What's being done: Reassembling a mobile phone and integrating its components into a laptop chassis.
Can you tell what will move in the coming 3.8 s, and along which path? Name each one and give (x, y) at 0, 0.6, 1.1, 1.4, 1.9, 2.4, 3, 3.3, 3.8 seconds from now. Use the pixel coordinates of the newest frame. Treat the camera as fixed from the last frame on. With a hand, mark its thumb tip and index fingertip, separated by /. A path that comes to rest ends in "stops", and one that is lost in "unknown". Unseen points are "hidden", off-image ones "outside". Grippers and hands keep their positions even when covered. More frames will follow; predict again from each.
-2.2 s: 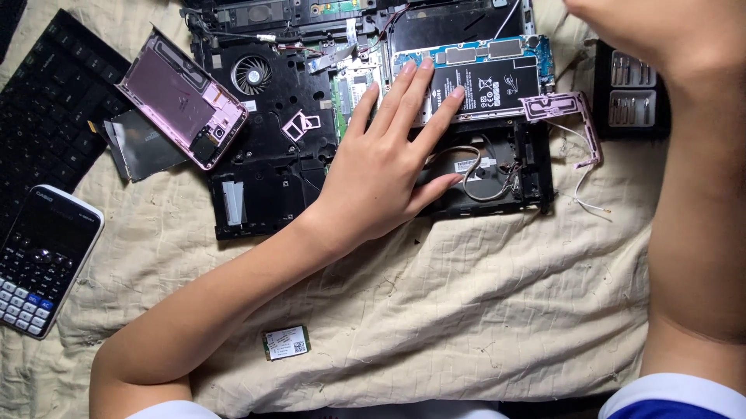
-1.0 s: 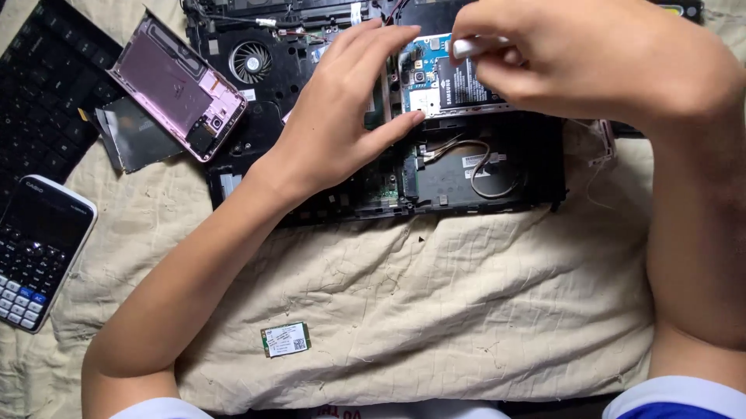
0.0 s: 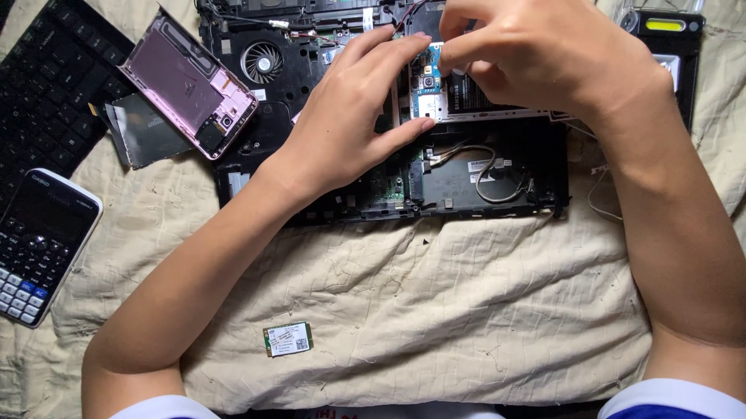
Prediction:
opened phone body with black Samsung battery: (472, 88) (473, 89) (472, 90) (475, 83) (481, 77) (477, 74) (474, 74) (472, 74) (488, 78)
blue phone circuit board: (431, 63) (431, 63) (431, 63) (431, 63) (423, 69) (417, 66) (414, 68) (415, 67) (476, 50)
white precision screwdriver: (455, 65) (453, 61) (466, 42) (474, 30) (455, 67) (451, 64) (449, 65) (451, 64) hidden
left hand: (424, 123)/(426, 37) (423, 121)/(425, 36) (424, 117)/(423, 33) (422, 120)/(423, 33) (420, 121)/(414, 33) (419, 125)/(405, 24) (423, 129)/(405, 39) (421, 128)/(406, 40) (430, 122)/(414, 29)
right hand: (482, 52)/(470, 66) (490, 48)/(472, 62) (488, 53)/(465, 72) (479, 40)/(465, 17) (434, 90)/(432, 42) (431, 87)/(431, 35) (429, 83)/(428, 38) (433, 84)/(427, 33) (541, 51)/(543, 36)

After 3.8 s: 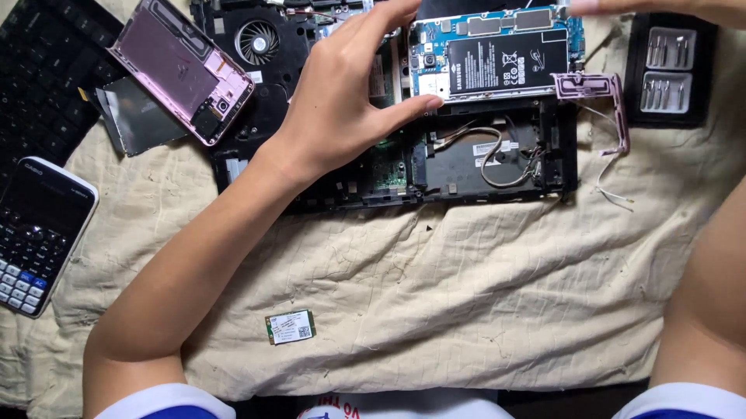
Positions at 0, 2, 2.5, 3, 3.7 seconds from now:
opened phone body with black Samsung battery: (497, 57) (472, 71) (468, 72) (469, 73) (466, 82)
blue phone circuit board: (485, 26) (464, 37) (436, 45) (451, 49) (461, 52)
right hand: (554, 28)/(556, 12) (534, 52)/(534, 55) (527, 57)/(533, 67) (530, 55)/(537, 70) (538, 19)/(583, 66)

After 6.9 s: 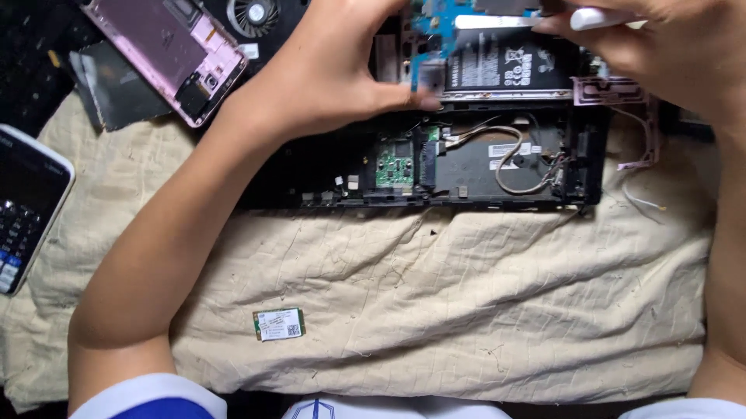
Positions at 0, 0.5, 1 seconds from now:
opened phone body with black Samsung battery: (495, 58) (504, 54) (494, 73)
blue phone circuit board: (455, 14) (455, 18) (486, 38)
left hand: (429, 104)/(422, 23) (436, 95)/(423, 9) (411, 94)/(442, 16)

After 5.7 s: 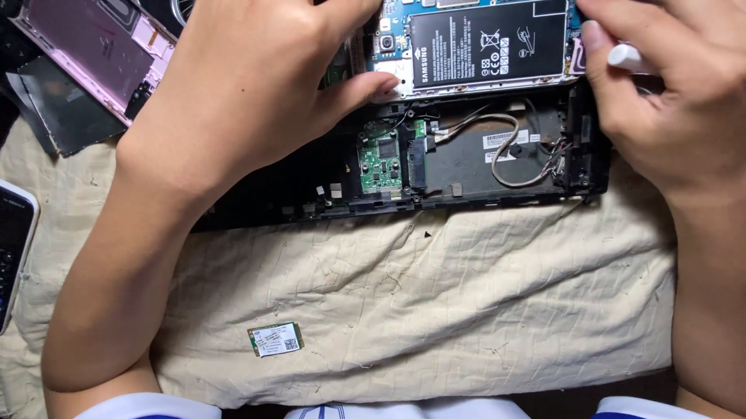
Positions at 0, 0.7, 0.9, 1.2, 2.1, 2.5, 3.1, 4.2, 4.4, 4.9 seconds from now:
opened phone body with black Samsung battery: (476, 40) (474, 19) (475, 32) (475, 30) (476, 25) (468, 26) (473, 23) (468, 27) (466, 25) (467, 12)
blue phone circuit board: (455, 5) outside outside outside outside outside outside outside stops
white precision screwdriver: (633, 59) (620, 54) (616, 65) (611, 60) (613, 58) (610, 60) (609, 56) (605, 59) (604, 59) (643, 24)
left hand: (378, 76)/(364, 12) (383, 93)/outside (374, 75)/outside (354, 48)/outside (369, 64)/(357, 22) (350, 33)/outside (365, 60)/(368, 21) outside outside outside
right hand: (603, 25)/outside (559, 33)/outside (560, 43)/outside (562, 39)/outside (566, 33)/outside (562, 37)/outside (565, 30)/outside (564, 32)/outside (563, 34)/outside (590, 2)/outside

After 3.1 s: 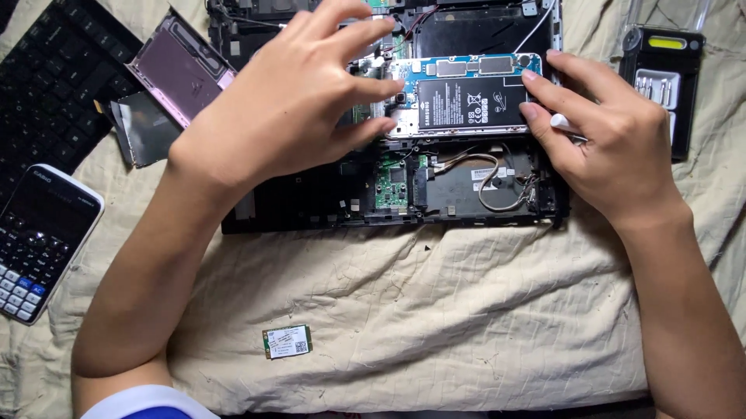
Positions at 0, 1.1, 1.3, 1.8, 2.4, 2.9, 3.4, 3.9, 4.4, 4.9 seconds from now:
opened phone body with black Samsung battery: (465, 97) (461, 99) (460, 98) (460, 89) (478, 87) (463, 96) stops
white precision screwdriver: (567, 125) (564, 127) (563, 127) (588, 104) (581, 36) outside hidden hidden hidden hidden
left hand: (385, 117)/(389, 91) (348, 63)/(315, 67) (276, 9)/(247, 29) outside (428, 99)/(425, 15) (429, 130)/(420, 28) stops
right hand: (533, 106)/(530, 73) (533, 107)/(530, 73) (532, 108)/(529, 75) (549, 88)/(548, 56) outside outside outside outside outside outside

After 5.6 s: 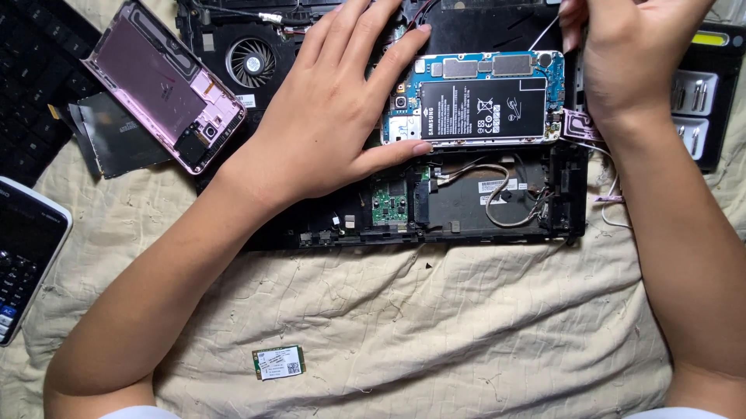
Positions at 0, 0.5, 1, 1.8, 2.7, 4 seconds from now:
opened phone body with black Samsung battery: (476, 102) (473, 103) (471, 107) (448, 117) (440, 116) (440, 118)
white precision screwdriver: hidden (541, 11) (527, 43) (467, 79) (457, 85) (462, 83)
left hand: (434, 136)/(420, 25) (435, 136)/(419, 22) (432, 152)/(414, 16) (389, 143)/(387, 43) (388, 145)/(384, 44) (387, 129)/(383, 92)
right hand: outside outside/(573, 3) (500, 34)/(513, 30) (436, 79)/(440, 68) (423, 87)/(429, 72) (425, 87)/(431, 73)

